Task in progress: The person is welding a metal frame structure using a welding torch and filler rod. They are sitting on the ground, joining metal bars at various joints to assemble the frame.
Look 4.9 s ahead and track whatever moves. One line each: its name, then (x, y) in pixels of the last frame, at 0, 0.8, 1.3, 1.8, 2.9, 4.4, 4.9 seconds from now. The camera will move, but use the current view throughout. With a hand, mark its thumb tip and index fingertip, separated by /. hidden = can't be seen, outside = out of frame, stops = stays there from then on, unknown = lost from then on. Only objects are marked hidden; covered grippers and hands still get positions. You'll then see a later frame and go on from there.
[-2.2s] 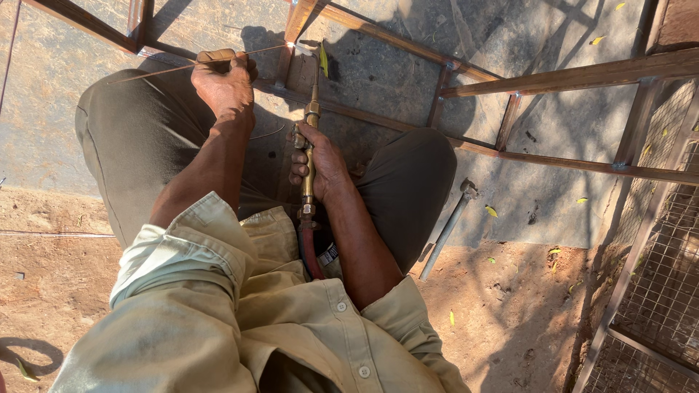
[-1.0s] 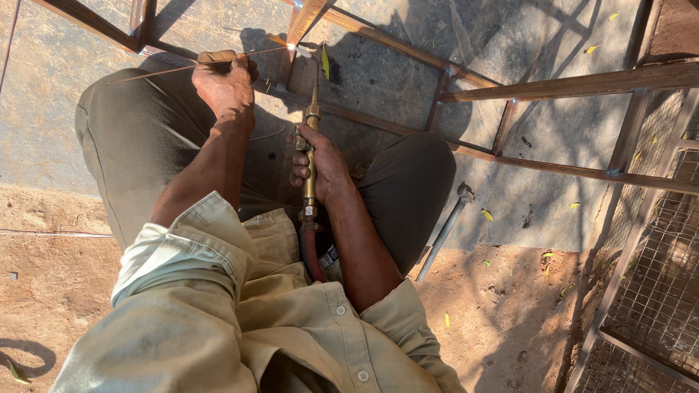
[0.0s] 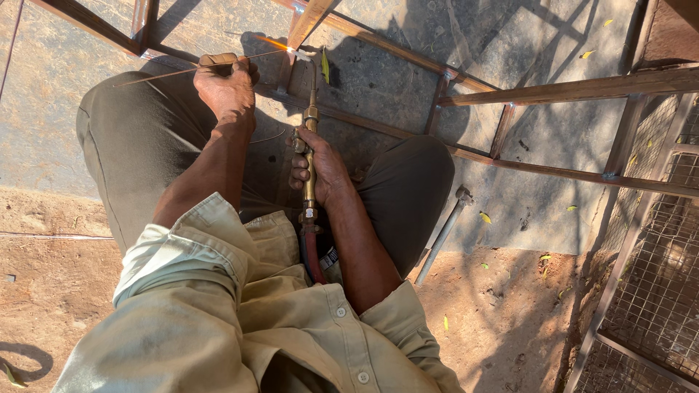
brass gas welding torch: (310, 135) (310, 134) (310, 135) (310, 134) (310, 134) (522, 149) (658, 0)
right hand: (299, 119)/(286, 136) (298, 116)/(285, 136) (298, 117)/(286, 137) (299, 120)/(286, 138) (301, 123)/(289, 140) (501, 180)/(475, 168) (604, 64)/(573, 57)

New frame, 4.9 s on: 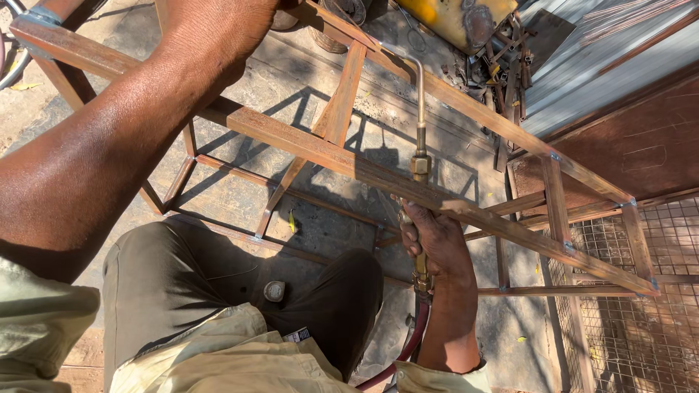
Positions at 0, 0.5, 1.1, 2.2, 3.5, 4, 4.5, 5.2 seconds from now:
brass gas welding torch: (421, 177) (413, 176) (409, 178) stops
thin copper-colored filler rod: (319, 13) (308, 18) (305, 16) (294, 13) (289, 12) (287, 8) (283, 10) (283, 13)
left hand: (280, 14)/(273, 34) outside/(278, 15) outside/(286, 2) outside outside outside outside outside
right hand: (409, 200)/(402, 200) (404, 201)/(396, 202) (400, 203)/(393, 199) (395, 203)/(392, 196) (394, 202)/(389, 197) stops

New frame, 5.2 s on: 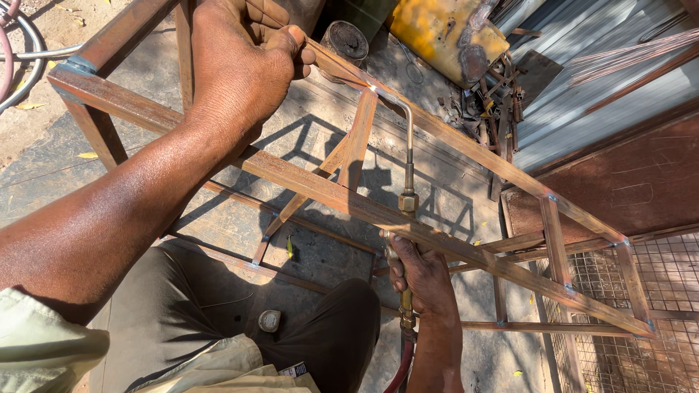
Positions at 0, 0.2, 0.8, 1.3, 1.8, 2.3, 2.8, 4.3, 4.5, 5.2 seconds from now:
brass gas welding torch: (408, 209) (410, 209) (410, 209) (410, 208) (408, 205) (407, 205) (407, 205) (469, 340) (459, 320) (441, 306)
thin copper-colored filler rod: (301, 59) (300, 58) (300, 57) (301, 58) (300, 57) (301, 58) (301, 59) (265, 91) (276, 111) (272, 108)
left hand: (292, 28)/(291, 28) (291, 30)/(289, 28) (291, 29)/(290, 26) (292, 29)/(287, 23) (292, 29)/(285, 21) (292, 28)/(285, 22) (291, 29)/(286, 24) (275, 80)/(256, 73) (282, 108)/(262, 92) (268, 108)/(255, 95)
right hand: (396, 235)/(389, 233) (398, 237)/(391, 233) (397, 237)/(389, 235) (397, 236)/(393, 236) (396, 234)/(393, 234) (394, 233)/(390, 235) (394, 234)/(389, 234) (463, 375)/(445, 364) (459, 354)/(436, 347) (442, 338)/(426, 338)

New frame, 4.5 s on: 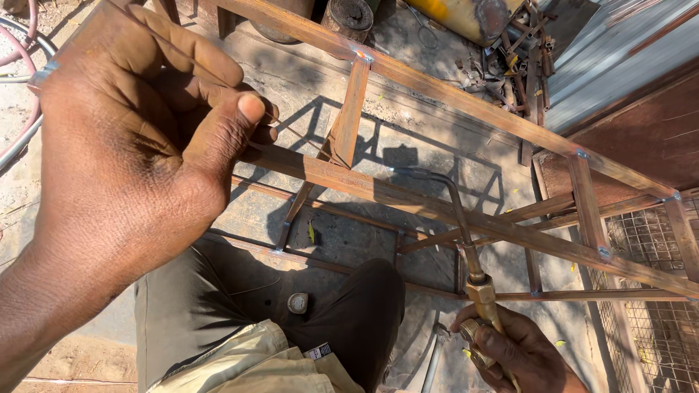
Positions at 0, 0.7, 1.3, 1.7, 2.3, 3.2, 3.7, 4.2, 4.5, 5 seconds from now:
brass gas welding torch: (482, 294) (462, 281) stops
left hand: (248, 93)/(220, 78) (238, 94)/(221, 82) (238, 95)/(230, 87) (242, 99)/(229, 88) (250, 102)/(233, 89) (245, 108)/(226, 94) (231, 111)/(224, 89) (236, 115)/(222, 92) (238, 115)/(221, 93) (235, 112)/(221, 98)
right hand: (483, 329)/(460, 322) (464, 313)/(449, 313) (467, 312)/(449, 313) (466, 311)/(450, 315) (464, 308)/(450, 313) (464, 310)/(448, 312) (461, 307)/(449, 312) stops

